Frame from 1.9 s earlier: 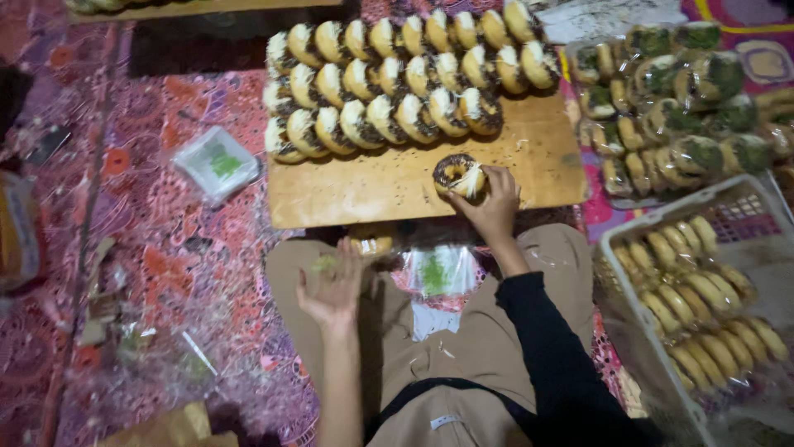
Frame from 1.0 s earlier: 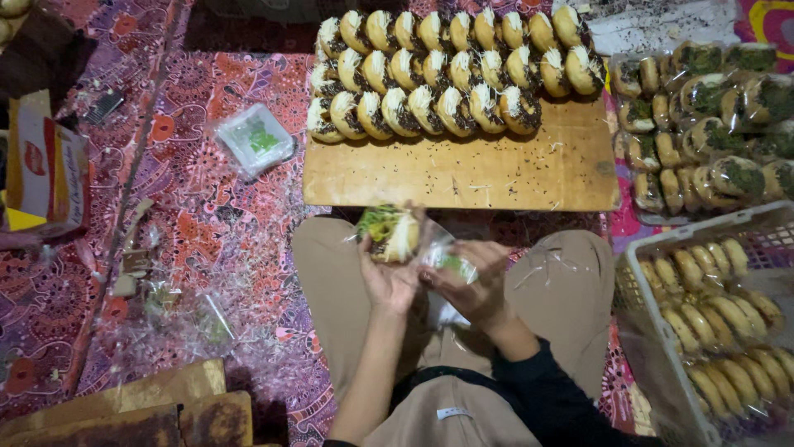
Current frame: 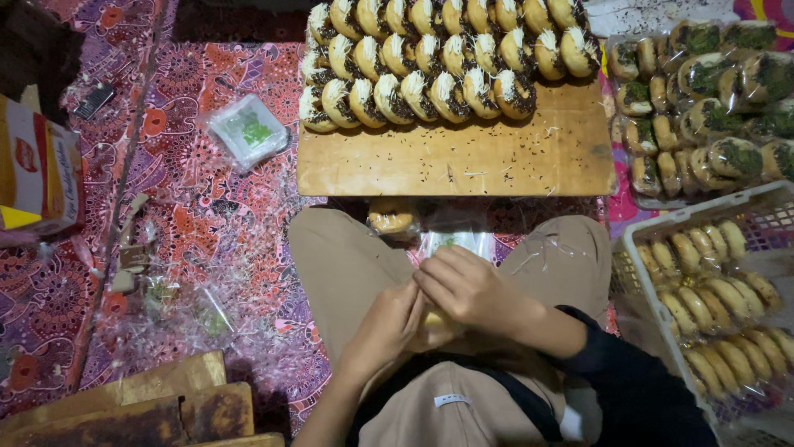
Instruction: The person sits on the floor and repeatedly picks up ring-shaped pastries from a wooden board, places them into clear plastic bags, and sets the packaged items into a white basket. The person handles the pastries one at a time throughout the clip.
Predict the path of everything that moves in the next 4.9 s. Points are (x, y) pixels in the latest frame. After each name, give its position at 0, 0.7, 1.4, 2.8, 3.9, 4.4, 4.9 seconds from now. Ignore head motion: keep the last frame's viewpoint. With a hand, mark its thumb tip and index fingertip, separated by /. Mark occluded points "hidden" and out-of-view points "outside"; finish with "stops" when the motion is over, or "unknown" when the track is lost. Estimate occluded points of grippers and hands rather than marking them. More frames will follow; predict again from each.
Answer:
chocolate and cheese ring pastry: (434, 324) (399, 277) (348, 258) (459, 307) outside outside (749, 422)
clear plastic bag with green print: (434, 325) (399, 288) (349, 261) (458, 309) outside outside (749, 422)
clear plastic bag with green print: hidden hidden hidden hidden (474, 267) (474, 267) (447, 261)
stack of bagged ring pastries: (392, 217) (392, 217) (392, 217) (474, 271) outside outside (723, 423)
left hand: (423, 292)/(425, 292) (352, 274)/(339, 246) (327, 268)/(323, 279) (458, 295)/(448, 245) (483, 296)/(495, 289) (436, 278)/(445, 276) (401, 288)/(399, 276)
right hand: (439, 292)/(430, 271) (398, 277)/(403, 248) (377, 260)/(375, 264) (461, 312)/(514, 251) outside/(743, 445) (725, 433)/(736, 446) (445, 234)/(447, 236)

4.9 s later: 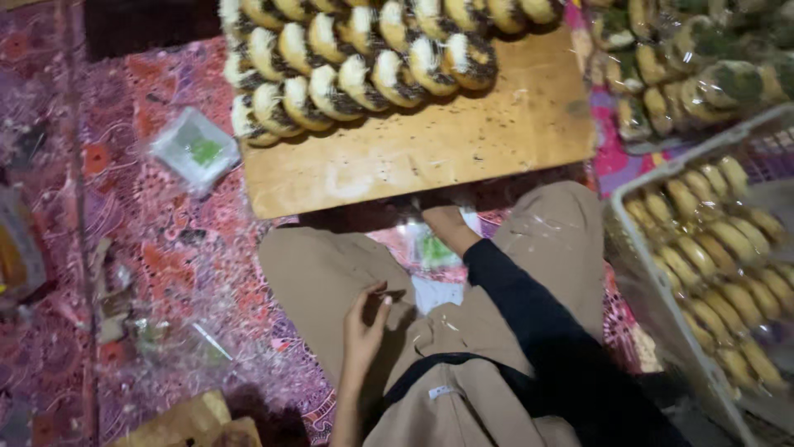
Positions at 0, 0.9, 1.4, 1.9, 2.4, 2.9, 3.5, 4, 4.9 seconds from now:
chocolate and cheese ring pastry: (470, 61) (470, 61) (470, 61) (470, 61) (442, 177) (415, 222) (389, 237) (371, 239) (451, 339)
clear plastic bag with green print: (435, 247) (437, 238) (350, 245) (346, 263) (341, 239) (374, 242) (379, 237) (362, 242) (449, 336)
left hand: (386, 299)/(383, 286) (421, 242)/(392, 209) (322, 233)/(328, 229) (316, 253)/(323, 249) (310, 237)/(327, 218) (345, 241)/(353, 220) (345, 244)/(346, 208) (368, 249)/(398, 213) (432, 304)/(429, 315)
right hand: (427, 222)/(429, 223) (448, 210)/(451, 168) (520, 40)/(527, 65) (513, 140)/(539, 91) (431, 210)/(454, 157) (406, 250)/(427, 204) (389, 278)/(404, 213) (418, 264)/(438, 238) (442, 312)/(420, 298)

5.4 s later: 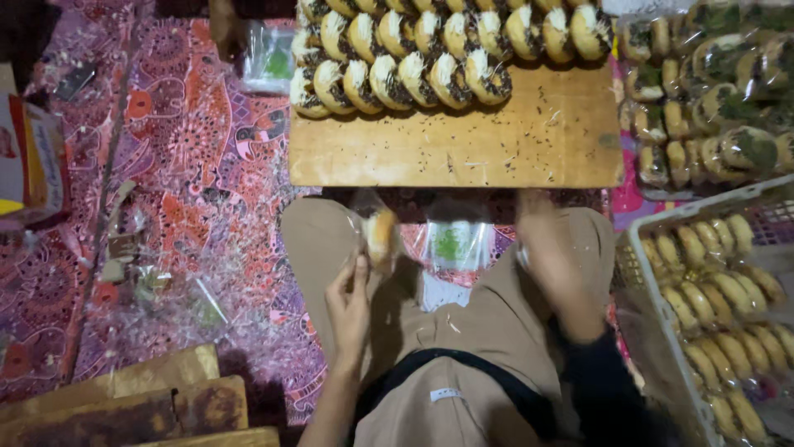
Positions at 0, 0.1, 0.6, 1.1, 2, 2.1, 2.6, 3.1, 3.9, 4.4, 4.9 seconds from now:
chocolate and cheese ring pastry: (380, 236) (376, 221) (394, 288) (359, 251) (403, 214) stops
chocolate and cheese ring pastry: (488, 77) (488, 77) (488, 77) (488, 77) (488, 77) (488, 77) (488, 77) (489, 68) (517, 118) (414, 230) (400, 223)
clear plastic bag with green print: (377, 237) (375, 226) (398, 297) (363, 257) (402, 216) stops
clear plastic bag with green print: (453, 243) (453, 243) (453, 243) (453, 243) (446, 238) (452, 240) (480, 232) (360, 224) (347, 235) (355, 224) (391, 221)
left hand: (362, 258)/(369, 251) (368, 258)/(374, 249) (371, 250)/(376, 251) (321, 242)/(322, 243) (391, 216)/(382, 211) (418, 212)/(401, 198) (494, 258)/(476, 216) (320, 221)/(338, 217) (304, 237)/(330, 220) (328, 223)/(346, 195) (369, 222)/(390, 187)
right hand: (497, 221)/(504, 189) (424, 279)/(429, 232) (405, 271)/(404, 259) (396, 227)/(392, 225) (450, 225)/(452, 216) (453, 229)/(453, 223) (480, 234)/(494, 189) (468, 72)/(532, 42) (496, 142)/(543, 114) (415, 258)/(439, 209) (407, 263)/(424, 208)

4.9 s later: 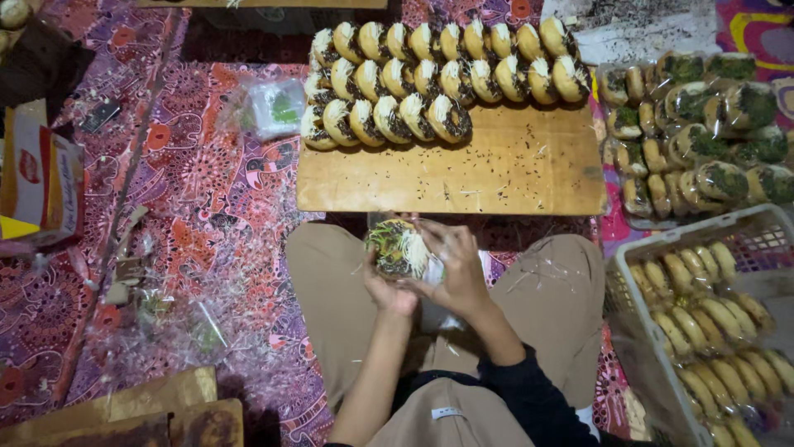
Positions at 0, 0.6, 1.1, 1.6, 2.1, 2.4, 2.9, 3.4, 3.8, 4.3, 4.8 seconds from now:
chocolate and cheese ring pastry: (399, 248) (455, 352) (447, 340) (374, 289) (410, 304) (403, 301) (361, 271) (396, 236) stops
chocolate and cheese ring pastry: (449, 119) (449, 119) (449, 119) (449, 119) (449, 119) (449, 119) (449, 119) (449, 119) (449, 119) (449, 119) (476, 153)
clear plastic bag with green print: (393, 243) (454, 350) (448, 340) (374, 289) (411, 316) (403, 310) (362, 273) (397, 239) stops
clear plastic bag with green print: (454, 267) (454, 267) (454, 267) (454, 267) (454, 267) (454, 267) (454, 267) (441, 264) (450, 253) (407, 229) (346, 240)
left hand: (371, 248)/(389, 216) (433, 320)/(442, 310) (440, 324)/(437, 330) (357, 287)/(365, 281) (384, 267)/(394, 266) (371, 263)/(374, 271) (347, 272)/(343, 279) (390, 242)/(379, 225) (449, 255)/(434, 242) (364, 212)/(373, 206) (311, 240)/(323, 227)
right hand: (407, 285)/(422, 233) (441, 328)/(431, 315) (450, 331)/(436, 305) (508, 245)/(517, 205) (426, 284)/(416, 282) (427, 261)/(417, 259) (395, 278)/(393, 283) (442, 234)/(443, 225) (454, 273)/(452, 266) (415, 258)/(406, 239) (484, 173)/(501, 120)

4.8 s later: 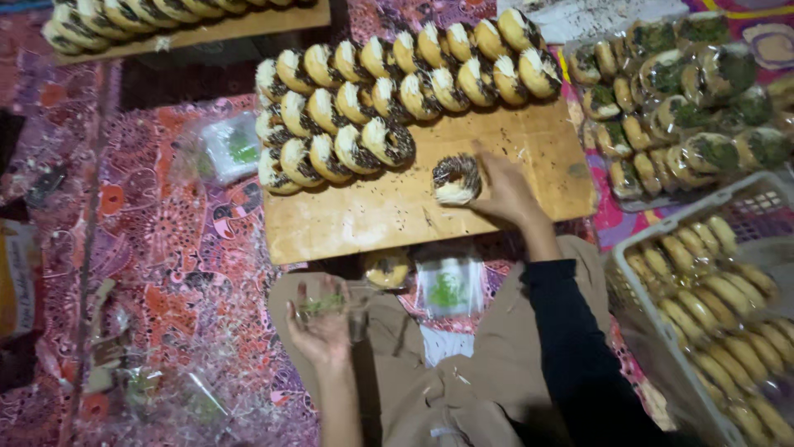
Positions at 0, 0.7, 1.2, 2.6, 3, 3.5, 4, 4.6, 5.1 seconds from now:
chocolate and cheese ring pastry: (455, 180) (407, 305) (372, 323) (370, 328) (409, 404) (353, 327) (390, 277) stops
clear plastic bag with green print: (328, 305) (347, 298) (363, 340) (371, 337) (412, 423) (353, 330) (390, 279) stops
clear plastic bag with green print: (447, 286) (447, 286) (447, 286) (447, 286) (447, 286) (447, 286) (447, 286) (440, 296) (448, 315)
left hand: (290, 306)/(303, 284) (313, 307)/(321, 269) (353, 337)/(368, 273) (357, 359)/(337, 328) (379, 356)/(385, 356) (339, 330)/(332, 345) (376, 262)/(361, 267) (391, 301)/(371, 284) (448, 304)/(435, 286)
right hand: (467, 201)/(477, 140) (422, 329)/(429, 277) (406, 345)/(406, 294) (422, 369)/(409, 329) (409, 334)/(406, 353) (387, 311)/(383, 316) (393, 261)/(424, 256) (435, 253)/(437, 249) (457, 314)/(455, 310)

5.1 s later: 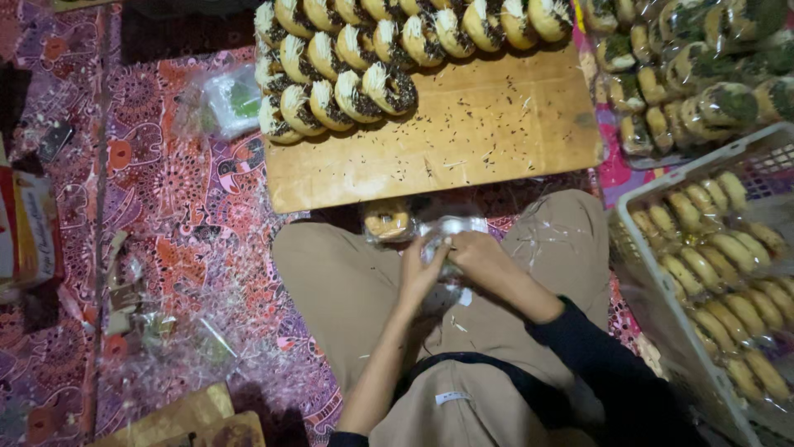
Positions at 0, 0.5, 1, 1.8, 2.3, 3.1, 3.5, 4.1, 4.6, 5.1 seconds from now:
chocolate and cheese ring pastry: (390, 88) (390, 88) (401, 88) (456, 128) (397, 242) (444, 321) (459, 335) (397, 279) (441, 326) (402, 296)
clear plastic bag with green print: (444, 246) (417, 222) (331, 240) (320, 250) (370, 254) (442, 340) (457, 354) (388, 287) (429, 339) (386, 307)
left hand: (447, 244)/(435, 228) (395, 228)/(396, 210) (296, 259)/(319, 243) (288, 264)/(313, 238) (342, 240)/(365, 205) (406, 277)/(416, 260) (444, 306)/(448, 308) (379, 291)/(383, 275) (432, 311)/(431, 313) (380, 299)/(386, 293)
right hand: (456, 257)/(454, 252) (414, 284)/(395, 244) (382, 100)/(431, 58) (437, 142)/(477, 118) (403, 277)/(415, 226) (435, 297)/(424, 283) (454, 315)/(439, 289) (491, 245)/(487, 234) (437, 316)/(424, 303) (467, 262)/(464, 250)

